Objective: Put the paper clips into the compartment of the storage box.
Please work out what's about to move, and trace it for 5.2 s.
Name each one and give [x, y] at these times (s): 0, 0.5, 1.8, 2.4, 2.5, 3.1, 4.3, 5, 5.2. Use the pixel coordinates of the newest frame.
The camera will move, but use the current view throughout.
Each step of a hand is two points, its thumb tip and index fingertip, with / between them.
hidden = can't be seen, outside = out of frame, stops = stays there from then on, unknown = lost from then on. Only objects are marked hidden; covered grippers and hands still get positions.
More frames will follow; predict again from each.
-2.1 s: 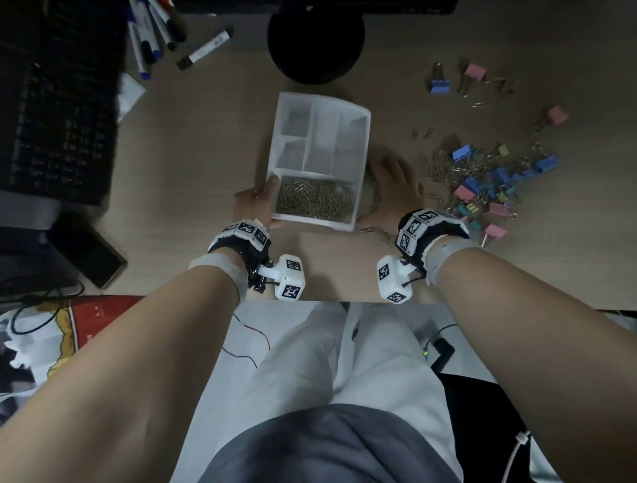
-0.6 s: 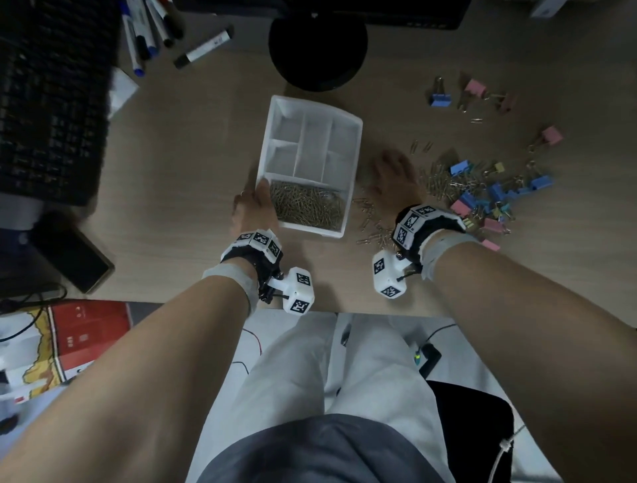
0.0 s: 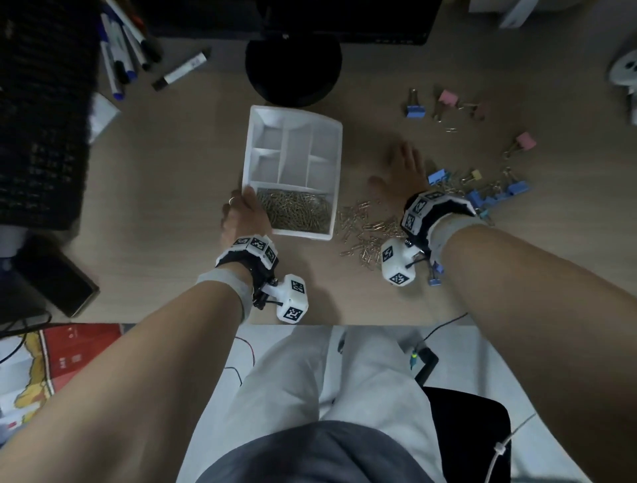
large blue binder clip: [437, 177] [432, 179] [410, 137] [387, 116] stops
small teal binder clip: hidden hidden hidden hidden hidden hidden [407, 194] [441, 125] [441, 125]
small yellow binder clip: [476, 174] [476, 174] [476, 174] [476, 174] [476, 174] [476, 174] [476, 174] [471, 175] [461, 179]
left hand: [243, 187]/[244, 196] [248, 186]/[246, 196] [269, 165]/[263, 179] [269, 167]/[266, 181] [268, 167]/[266, 180] [268, 168]/[265, 184] [271, 182]/[263, 192] [271, 183]/[258, 191] [274, 182]/[258, 190]
right hand: [372, 177]/[398, 146] [424, 188]/[441, 171] [404, 122]/[410, 128] [438, 109]/[432, 113] [442, 128]/[437, 115] [420, 171]/[414, 152] [409, 195]/[415, 188] [477, 189]/[473, 170] [467, 184]/[461, 176]

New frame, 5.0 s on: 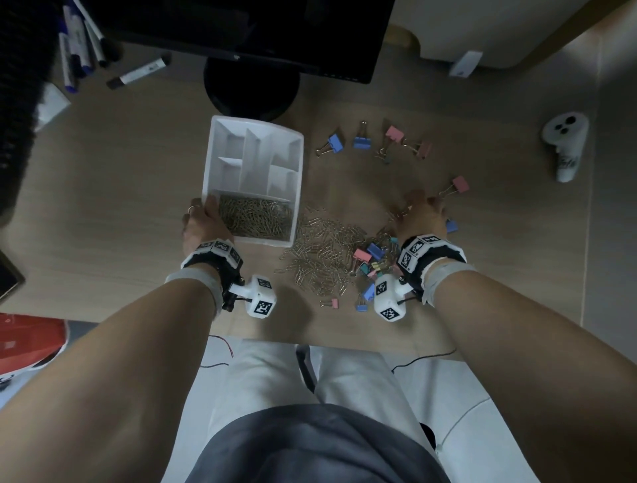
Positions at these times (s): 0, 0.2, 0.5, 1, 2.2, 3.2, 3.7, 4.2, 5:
small yellow binder clip: [408, 209] [400, 211] [397, 196] [391, 169] stops
blue binder clip: [375, 251] [375, 251] [375, 251] [375, 251] [375, 251] [375, 251] [370, 247] [365, 243] [369, 216]
bunch of silver paper clips: [322, 254] [322, 254] [322, 254] [322, 254] [293, 251] [265, 220] [329, 261] stops
left hand: [208, 196]/[198, 201] [211, 195]/[199, 200] [211, 194]/[203, 203] [213, 196]/[199, 200] [187, 195]/[182, 196] [191, 200]/[184, 204] [204, 212]/[197, 212] [218, 222]/[210, 227] [219, 220]/[210, 226]
right hand: [410, 223]/[409, 204] [404, 217]/[400, 209] [417, 222]/[416, 212] [395, 195]/[405, 182] [270, 273]/[298, 225] [260, 229]/[257, 222] [355, 249]/[383, 243] [361, 249]/[369, 240] [364, 219]/[386, 201]

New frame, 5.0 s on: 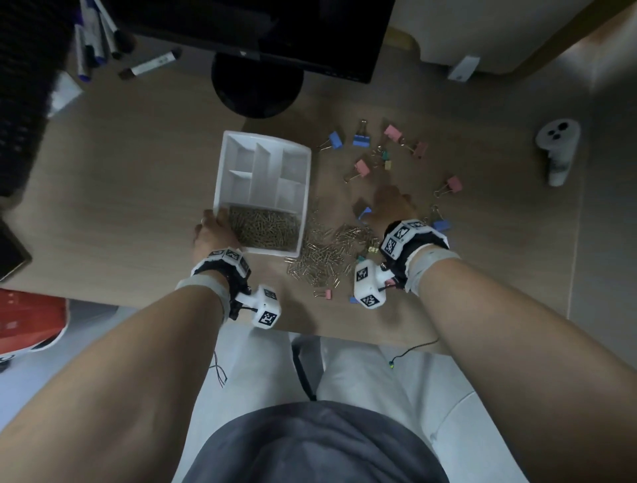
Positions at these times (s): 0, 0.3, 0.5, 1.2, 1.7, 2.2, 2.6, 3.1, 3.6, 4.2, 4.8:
blue binder clip: [365, 212] [368, 212] [368, 186] [325, 160] stops
bunch of silver paper clips: [326, 254] [326, 254] [326, 254] [316, 245] [310, 241] [303, 233] [306, 232] [262, 217] [293, 237] [306, 231] [302, 230]
left hand: [220, 208]/[211, 214] [219, 208]/[209, 213] [220, 208]/[211, 215] [207, 208]/[199, 208] [199, 202]/[194, 208] [197, 202]/[192, 205] [197, 204]/[190, 205] [198, 205]/[193, 209] [181, 205]/[176, 206] stops
right hand: [360, 214]/[382, 198] [352, 211]/[379, 208] [355, 180]/[363, 186] [297, 253]/[338, 223] [292, 259]/[307, 231] [304, 242]/[298, 231] [300, 233]/[298, 226] [259, 223]/[257, 213] [271, 248]/[294, 210] [299, 230]/[302, 223] [283, 225]/[295, 213]

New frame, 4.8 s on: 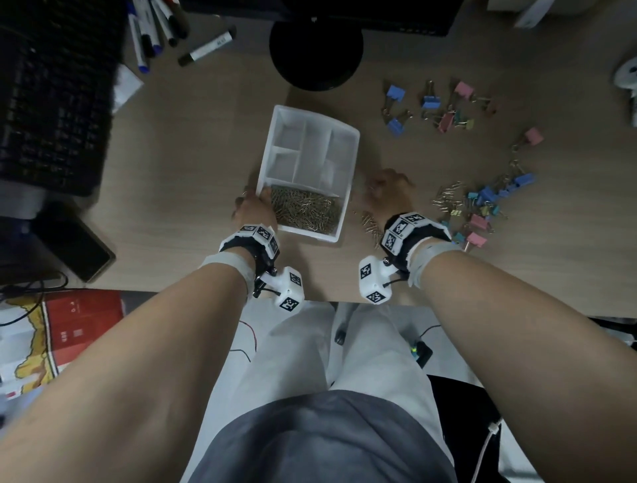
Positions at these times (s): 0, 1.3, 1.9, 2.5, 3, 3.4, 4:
small pink binder clip: hidden hidden [415, 263] [424, 245] hidden hidden hidden
bunch of silver paper clips: [370, 204] [315, 201] [390, 229] stops
left hand: [263, 184]/[251, 193] [256, 183]/[246, 191] [276, 188]/[262, 196] [292, 190]/[277, 196] [300, 192]/[286, 198] [301, 192]/[285, 198] [316, 182]/[298, 182]
right hand: [364, 196]/[372, 183] [319, 204]/[322, 196] [420, 223]/[426, 221] [410, 261]/[416, 256] [415, 226]/[418, 236] [426, 174]/[433, 188] [434, 253]/[448, 246]

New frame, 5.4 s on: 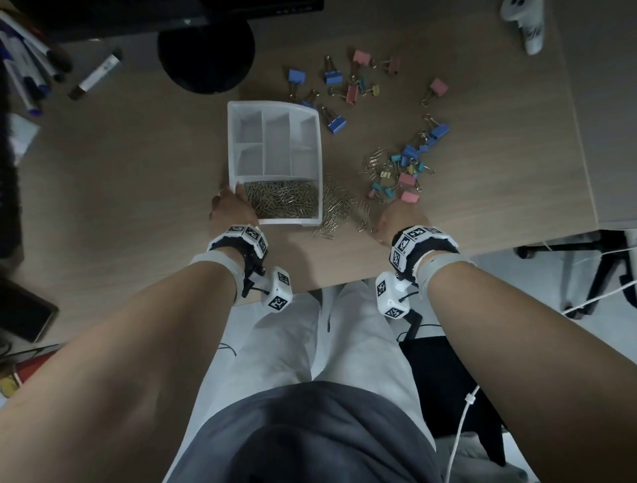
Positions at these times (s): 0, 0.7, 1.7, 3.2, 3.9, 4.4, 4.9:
bunch of silver paper clips: [341, 211] [337, 208] [331, 194] [346, 212] stops
left hand: [237, 183]/[224, 190] [233, 183]/[219, 192] [215, 190]/[207, 202] [246, 184]/[236, 198] stops
right hand: [371, 236]/[385, 229] [341, 202]/[354, 181] [335, 201]/[323, 197] [374, 162]/[373, 151] [369, 181]/[368, 180] [376, 180]/[379, 179] [362, 175]/[376, 174]

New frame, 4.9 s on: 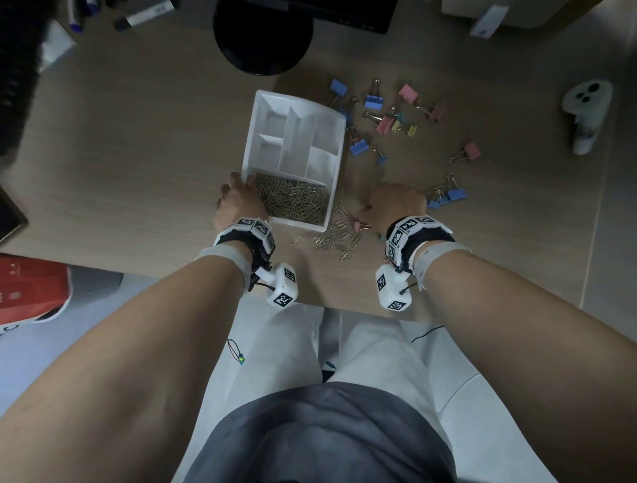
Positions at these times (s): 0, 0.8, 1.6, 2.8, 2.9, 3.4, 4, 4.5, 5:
small pink binder clip: [357, 226] [355, 228] [372, 151] stops
bunch of silver paper clips: [337, 236] [337, 236] [333, 226] [320, 223] [307, 214] [316, 231] [313, 224] [331, 217] [291, 203]
left hand: [249, 176]/[237, 180] [249, 176]/[237, 180] [227, 179]/[215, 186] [208, 200]/[199, 204] [208, 201]/[199, 205] [198, 205]/[189, 208] [192, 208]/[183, 211] [206, 203]/[196, 206] [217, 199]/[208, 203]
right hand: [363, 207]/[377, 212] [350, 238]/[358, 225] [315, 242]/[330, 195] [323, 227]/[319, 222] [304, 221]/[300, 216] [296, 249]/[312, 218] [311, 230]/[307, 229] [331, 217]/[328, 218] [286, 207]/[294, 196]

